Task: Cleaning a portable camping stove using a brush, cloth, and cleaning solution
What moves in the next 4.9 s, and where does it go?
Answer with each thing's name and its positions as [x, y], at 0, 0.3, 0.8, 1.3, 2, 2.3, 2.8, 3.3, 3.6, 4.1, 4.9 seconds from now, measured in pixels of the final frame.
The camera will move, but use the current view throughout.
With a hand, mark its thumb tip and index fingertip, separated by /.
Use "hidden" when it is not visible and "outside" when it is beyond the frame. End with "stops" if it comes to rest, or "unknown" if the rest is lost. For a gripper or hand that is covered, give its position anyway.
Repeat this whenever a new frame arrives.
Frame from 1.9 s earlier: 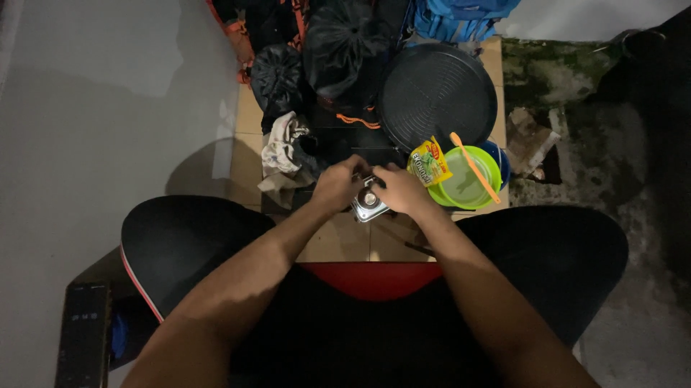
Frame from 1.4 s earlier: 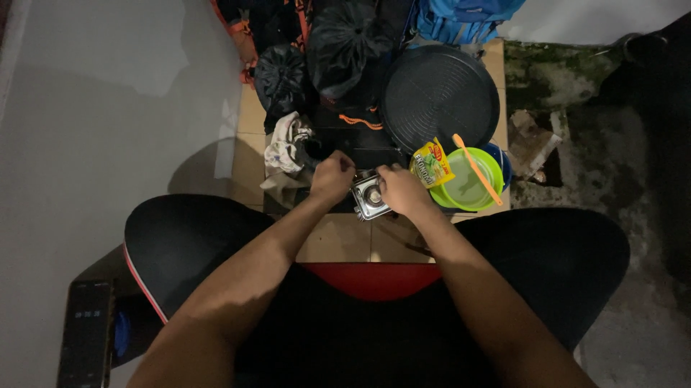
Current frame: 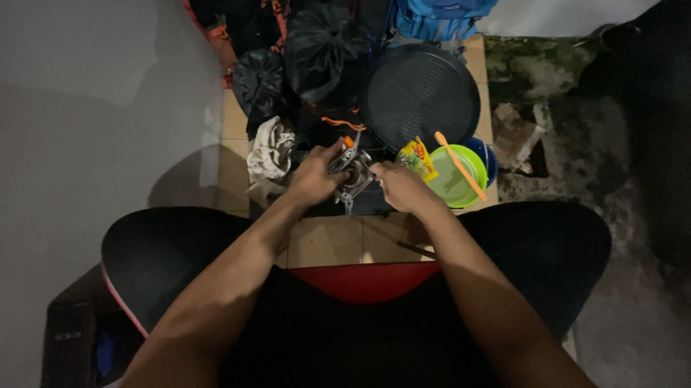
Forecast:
red and silver folding camping stove: [353, 174] [353, 178] [356, 185] [353, 185] [350, 170] [360, 152] [361, 151] [361, 160] [356, 155] [356, 149] [350, 145]
left hand: [347, 174]/[343, 139] [350, 177]/[352, 143] [357, 173]/[363, 157] [351, 161]/[352, 158] [331, 140]/[325, 136] [350, 153]/[331, 137] [344, 153]/[328, 127] [346, 160]/[347, 156] [336, 154]/[341, 156] [341, 153]/[348, 140] [343, 146]/[343, 151]
right hand: [383, 182]/[374, 170] [363, 172]/[376, 183] [364, 175]/[369, 158] [362, 172]/[365, 156] [360, 168]/[370, 146] [374, 158]/[389, 137] [378, 150]/[390, 129] [378, 151]/[384, 133] [376, 152]/[384, 149] [379, 150]/[387, 141] [364, 166]/[359, 145]

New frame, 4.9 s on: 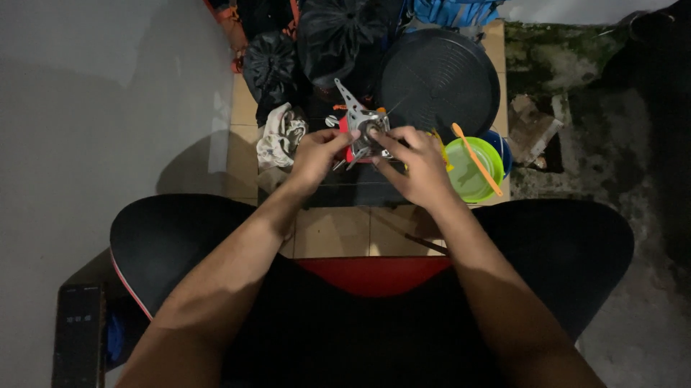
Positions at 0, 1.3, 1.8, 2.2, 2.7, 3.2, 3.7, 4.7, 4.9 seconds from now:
red and silver folding camping stove: [364, 136] [368, 156] [366, 136] [368, 141] [372, 151] [380, 152] [369, 177] [357, 179] [357, 179]
white patterned cloth: [280, 136] [280, 136] [280, 136] [280, 136] [280, 136] [280, 136] [276, 137] [304, 125] [296, 114]
small black stove pouch: hidden hidden hidden hidden [325, 153] [332, 147] [349, 127] stops
left hand: [357, 136]/[355, 142] [355, 138]/[356, 153] [363, 140]/[355, 133] [369, 145]/[360, 140] [332, 133]/[346, 140] [334, 170]/[326, 163] [301, 150]/[301, 139] [275, 81]/[279, 104] [248, 63]/[266, 94]
right hand: [377, 158]/[374, 136] [391, 150]/[382, 146] [407, 139]/[403, 129] [371, 155]/[388, 129] [377, 158]/[388, 139] [387, 154]/[398, 138] [361, 182]/[371, 167] [335, 166]/[356, 119] [326, 149]/[339, 126]

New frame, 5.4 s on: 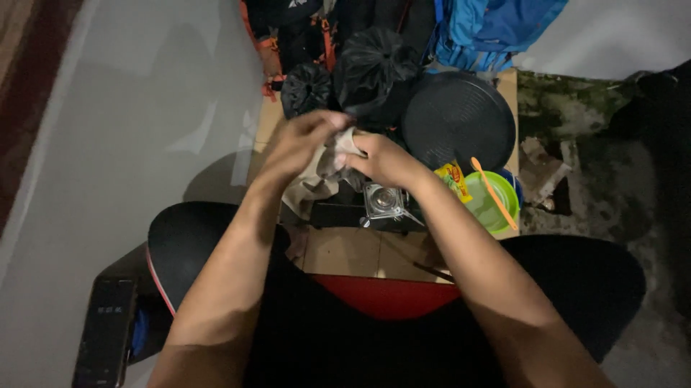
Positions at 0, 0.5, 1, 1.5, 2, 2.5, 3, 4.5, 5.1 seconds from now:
red and silver folding camping stove: [384, 200] [384, 200] [384, 200] [394, 196] [385, 165] [392, 161] [389, 163] [373, 158] [381, 162]
white patterned cloth: [339, 154] [330, 153] [454, 211] [445, 216] [444, 214] [418, 206] [421, 218] [441, 208] [420, 221]
left hand: [348, 116]/[349, 119] [326, 119]/[328, 121] [354, 188]/[346, 191] [389, 203]/[371, 199] [375, 167]/[357, 163] [374, 162]/[365, 154] [377, 163]/[363, 159] [360, 143]/[345, 146] [368, 151]/[355, 151]
right hand: [340, 160]/[340, 156] [344, 146]/[347, 150] [499, 121]/[471, 145] [445, 178]/[444, 175] [456, 179]/[448, 187] [403, 191]/[404, 185] [406, 189]/[412, 204] [443, 179]/[436, 174] [398, 196]/[415, 219]

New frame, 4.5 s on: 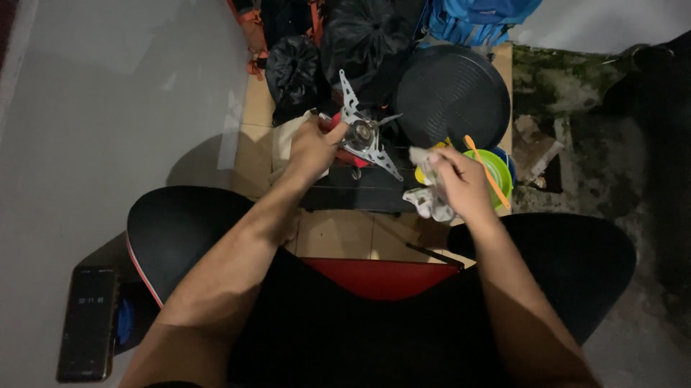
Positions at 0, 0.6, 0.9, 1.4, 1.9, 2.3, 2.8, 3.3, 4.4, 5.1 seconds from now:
red and silver folding camping stove: [358, 137] [367, 142] [374, 136] [386, 152] [384, 153] [387, 150] [387, 154] [383, 161] [373, 161] [365, 169]
white patterned cloth: [430, 189] [408, 203] [406, 195] [416, 167] [407, 203] [412, 209] [415, 208] [418, 173] [415, 200] [442, 192]
left hand: [346, 122]/[331, 126] [355, 131]/[342, 131] [353, 129]/[350, 128] [365, 148]/[371, 134] [360, 145]/[366, 131] [362, 144]/[368, 134] [361, 145]/[363, 140] [365, 146]/[363, 147] [355, 138]/[354, 143] [347, 146]/[349, 149]
right hand: [433, 158]/[426, 154] [388, 177]/[405, 200] [406, 166]/[403, 165] [413, 163]/[410, 158] [402, 168]/[401, 166] [391, 183]/[389, 175] [403, 173]/[404, 173] [405, 166]/[406, 156] [401, 173]/[403, 168] [437, 186]/[448, 186]

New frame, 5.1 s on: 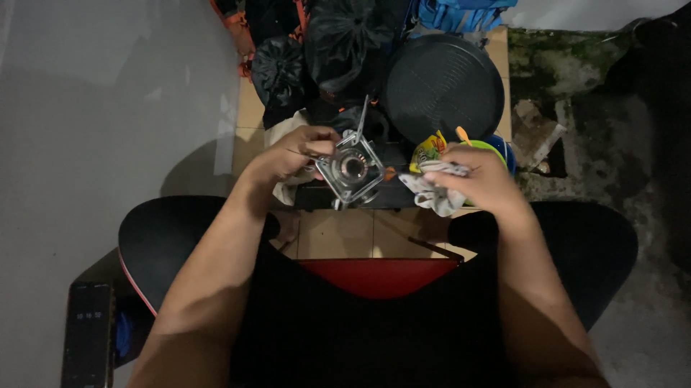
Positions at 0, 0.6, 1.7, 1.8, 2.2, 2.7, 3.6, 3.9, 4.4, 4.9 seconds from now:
red and silver folding camping stove: [352, 168] [362, 191] [368, 195] [371, 196] [367, 193] [369, 190] [375, 174] [378, 170] stops
white patterned cloth: [434, 186] [402, 211] [410, 212] [411, 209] [414, 197] [420, 184] [413, 174] [414, 172] [414, 187] [406, 181]
left hand: [336, 144]/[339, 147] [358, 172]/[359, 166] [372, 186]/[371, 171] [371, 185]/[371, 172] [367, 179]/[368, 166] [370, 169]/[367, 164] [381, 182]/[362, 158] [383, 180]/[367, 156] [386, 179]/[369, 153] [380, 182]/[365, 153]
right hand: [429, 180]/[441, 179] [385, 192]/[379, 185] [384, 194]/[387, 183] [388, 191]/[389, 181] [405, 173]/[397, 168] [415, 169]/[419, 146] [415, 146]/[410, 166] [400, 151]/[403, 163] [418, 154]/[414, 151] [405, 154]/[410, 160]

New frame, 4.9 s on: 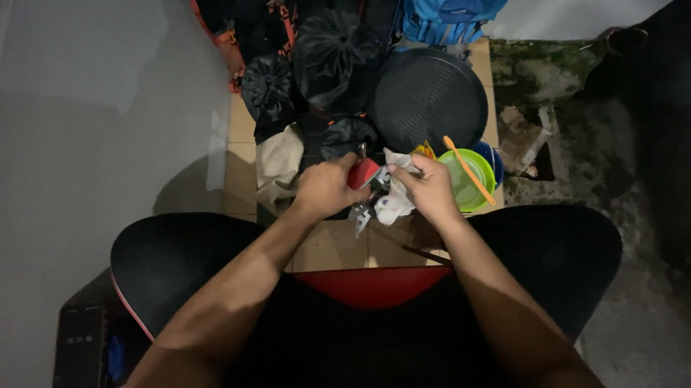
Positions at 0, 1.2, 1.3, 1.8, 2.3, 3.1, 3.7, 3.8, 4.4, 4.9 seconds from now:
red and silver folding camping stove: [368, 179] [357, 141] [358, 141] [354, 174] [359, 181] [121, 164] [248, 158] [288, 156] [335, 145] [333, 145]
white patterned cloth: [396, 191] [388, 203] [390, 202] [403, 203] [404, 206] [353, 203] [323, 201] [352, 208] [381, 192] [359, 187]
left hand: [370, 193]/[354, 165] [340, 144]/[330, 141] [345, 149]/[337, 144] [336, 160]/[325, 126] [347, 170]/[340, 141] [149, 167]/[131, 151] [241, 186]/[241, 148] [264, 153]/[254, 141] [319, 140]/[313, 126] [318, 139]/[314, 134]
right hand: [394, 165]/[399, 170] [384, 171]/[384, 181] [390, 170]/[390, 177] [403, 183]/[399, 183] [395, 172]/[401, 167] [262, 178]/[273, 168] [280, 187]/[299, 182] [312, 183]/[328, 178] [390, 164]/[372, 158] [360, 166]/[356, 154]

